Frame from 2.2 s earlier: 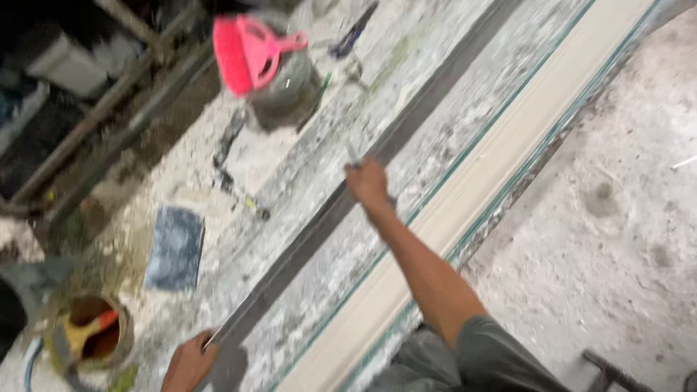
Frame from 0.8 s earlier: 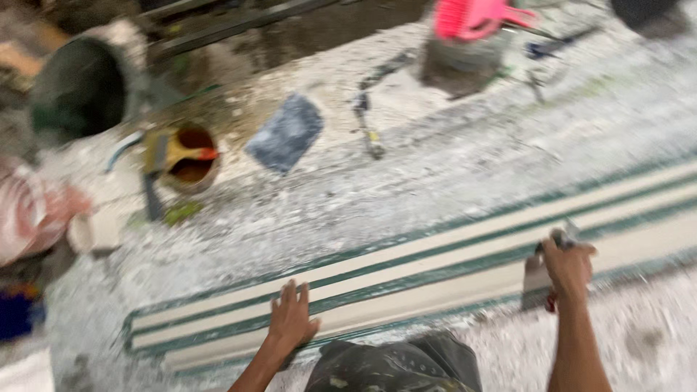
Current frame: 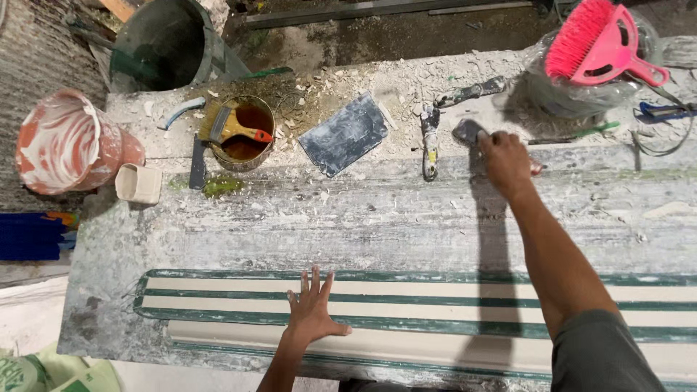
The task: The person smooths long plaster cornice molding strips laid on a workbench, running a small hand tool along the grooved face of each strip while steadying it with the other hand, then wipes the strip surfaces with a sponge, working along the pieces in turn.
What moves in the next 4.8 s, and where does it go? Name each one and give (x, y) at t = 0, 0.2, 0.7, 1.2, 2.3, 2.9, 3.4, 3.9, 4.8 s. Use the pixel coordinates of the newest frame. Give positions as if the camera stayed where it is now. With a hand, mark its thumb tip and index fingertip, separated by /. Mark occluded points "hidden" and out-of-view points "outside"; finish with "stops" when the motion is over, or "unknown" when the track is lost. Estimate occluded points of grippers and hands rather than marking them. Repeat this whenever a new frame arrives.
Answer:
green mold with two white plaster strips: (436, 302) (428, 292) (187, 286) stops
wooden-handled putty knife: (495, 147) (510, 140) (499, 129) stops
plaster-caked scraper with yellow and black handle: (429, 142) (429, 142) (418, 185) (355, 235) (260, 226) (241, 226) (214, 226) (215, 207) (255, 247)
left hand: (347, 333)/(330, 271) (350, 327)/(330, 271) (344, 297)/(324, 264) (257, 259)/(246, 246) (197, 188)/(177, 175) (187, 208)/(191, 191) (177, 208)/(180, 190) (174, 202)/(178, 187) (172, 210)/(177, 198)
right hand: (488, 147)/(476, 129) (454, 134)/(463, 121) (435, 200)/(430, 185) (376, 245)/(371, 238) (282, 244)/(281, 233) (264, 243)/(272, 236) (240, 236)/(246, 231) (237, 218)/(247, 216) (274, 259)/(281, 250)

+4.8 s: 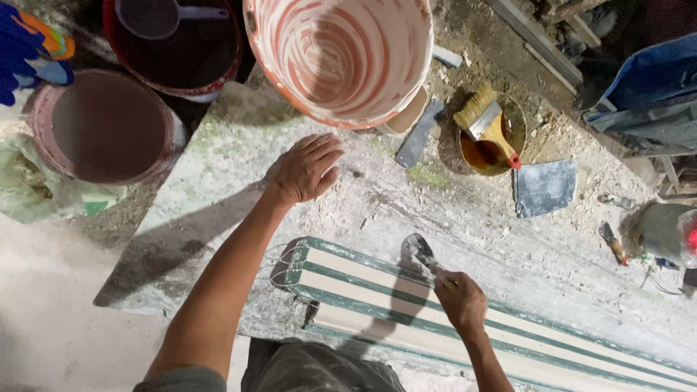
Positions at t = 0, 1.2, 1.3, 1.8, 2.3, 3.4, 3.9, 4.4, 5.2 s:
plaster-caked scraper with yellow and black handle: (428, 259) (358, 222) (335, 198) (334, 204) (327, 207) (412, 221) (380, 190) (381, 203) (307, 187)
left hand: (336, 171)/(338, 154) (327, 180)/(331, 165) (326, 179)/(330, 165) (326, 181)/(328, 167) (320, 183)/(325, 170) (322, 174)/(321, 148) (328, 147)/(331, 119) (324, 144)/(329, 119) (318, 149)/(324, 138)
right hand: (437, 275)/(446, 269) (369, 244)/(375, 240) (345, 217)/(352, 212) (349, 227)/(355, 223) (342, 229)/(348, 218) (427, 240)/(428, 230) (390, 208)/(403, 206) (391, 216)/(393, 210) (314, 194)/(318, 195)

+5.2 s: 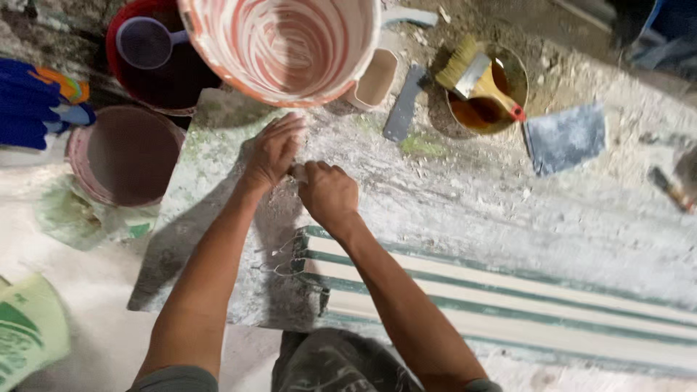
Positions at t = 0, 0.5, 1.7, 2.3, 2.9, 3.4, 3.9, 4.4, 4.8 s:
plaster-caked scraper with yellow and black handle: (298, 172) (355, 191) (468, 196) (465, 206) (509, 222) (531, 228) (531, 235) (625, 243) (609, 255)
left hand: (299, 131)/(305, 120) (363, 207)/(361, 222) (456, 198)/(468, 186) (446, 212)/(459, 205) (495, 225)/(503, 216) (517, 236)/(530, 226) (523, 240)/(530, 227) (623, 240)/(618, 234) (605, 260)/(610, 250)
right hand: (306, 179)/(312, 179) (358, 224)/(357, 215) (482, 335)/(482, 323) (497, 354)/(497, 344) (489, 347)/(485, 338) (584, 351)/(595, 346) (587, 373)/(597, 372) (620, 357)/(631, 355) (656, 369)/(665, 365)

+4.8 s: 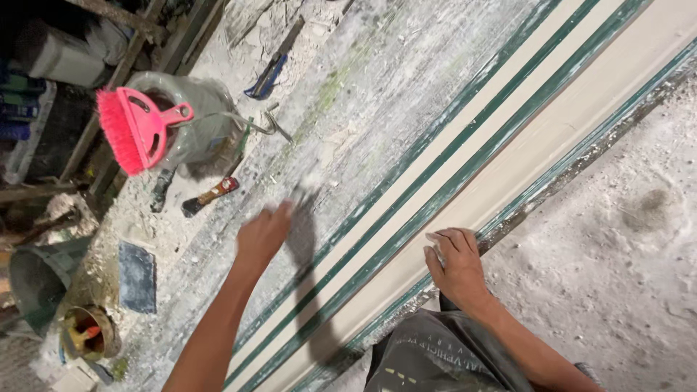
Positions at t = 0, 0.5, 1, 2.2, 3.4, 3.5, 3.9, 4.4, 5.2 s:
plaster-caked scraper with yellow and black handle: (296, 203) (288, 209) (319, 178) (392, 83) (470, 1) outside outside outside outside
left hand: (288, 219)/(289, 201) (278, 233)/(276, 216) (307, 193)/(307, 174) (379, 100)/(379, 80) (461, 18)/outside (465, 8)/outside outside outside outside
right hand: (427, 248)/(429, 234) (479, 266)/(484, 251) (488, 231)/(487, 214) (623, 136)/(626, 120) outside outside outside outside outside

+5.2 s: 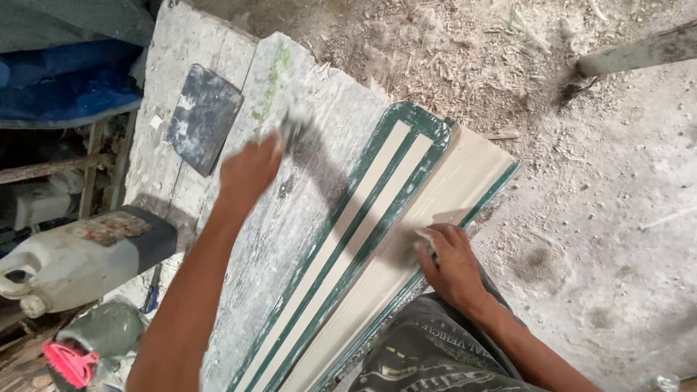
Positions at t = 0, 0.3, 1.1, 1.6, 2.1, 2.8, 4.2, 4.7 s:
plaster-caked scraper with yellow and black handle: (288, 133) (290, 167) (334, 87) (365, 281) outside outside (94, 379) (94, 379)
left hand: (277, 153)/(272, 139) (281, 174)/(277, 155) (329, 104)/(321, 96) (370, 307)/(360, 296) outside/(300, 377) outside outside outside
right hand: (418, 249)/(418, 228) (419, 248)/(420, 230) (401, 243)/(401, 226) (365, 284)/(375, 290) (304, 357)/(322, 356) outside (101, 367)/(119, 353) (38, 379)/(50, 372)

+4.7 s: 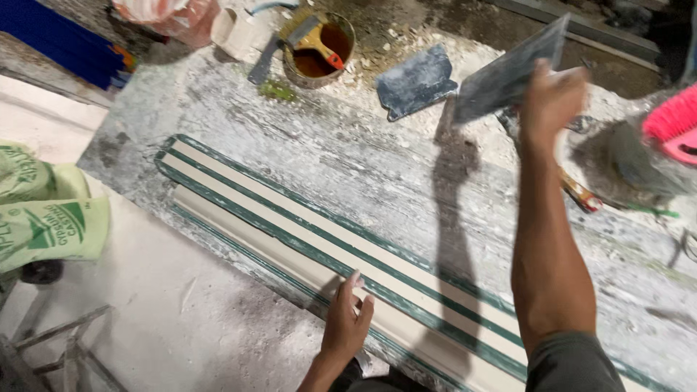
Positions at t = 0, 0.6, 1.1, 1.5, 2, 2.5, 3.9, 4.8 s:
rectangular blue-grey scraper plate: (512, 71) outside (604, 299) (370, 183) (381, 178) (285, 150) (200, 95) (182, 79)
left hand: (370, 296)/(356, 270) (381, 305)/(372, 278) (379, 294)/(373, 266) (319, 235)/(318, 214) (247, 173)/(246, 160) (276, 93)/(267, 72) (194, 118)/(197, 98) (171, 137)/(158, 119)
right hand: (553, 57)/(564, 81) outside (589, 296)/(615, 289) (373, 177)/(397, 168) (394, 182)/(416, 175) (296, 160)/(313, 146) (226, 125)/(243, 104) (219, 105)/(217, 94)

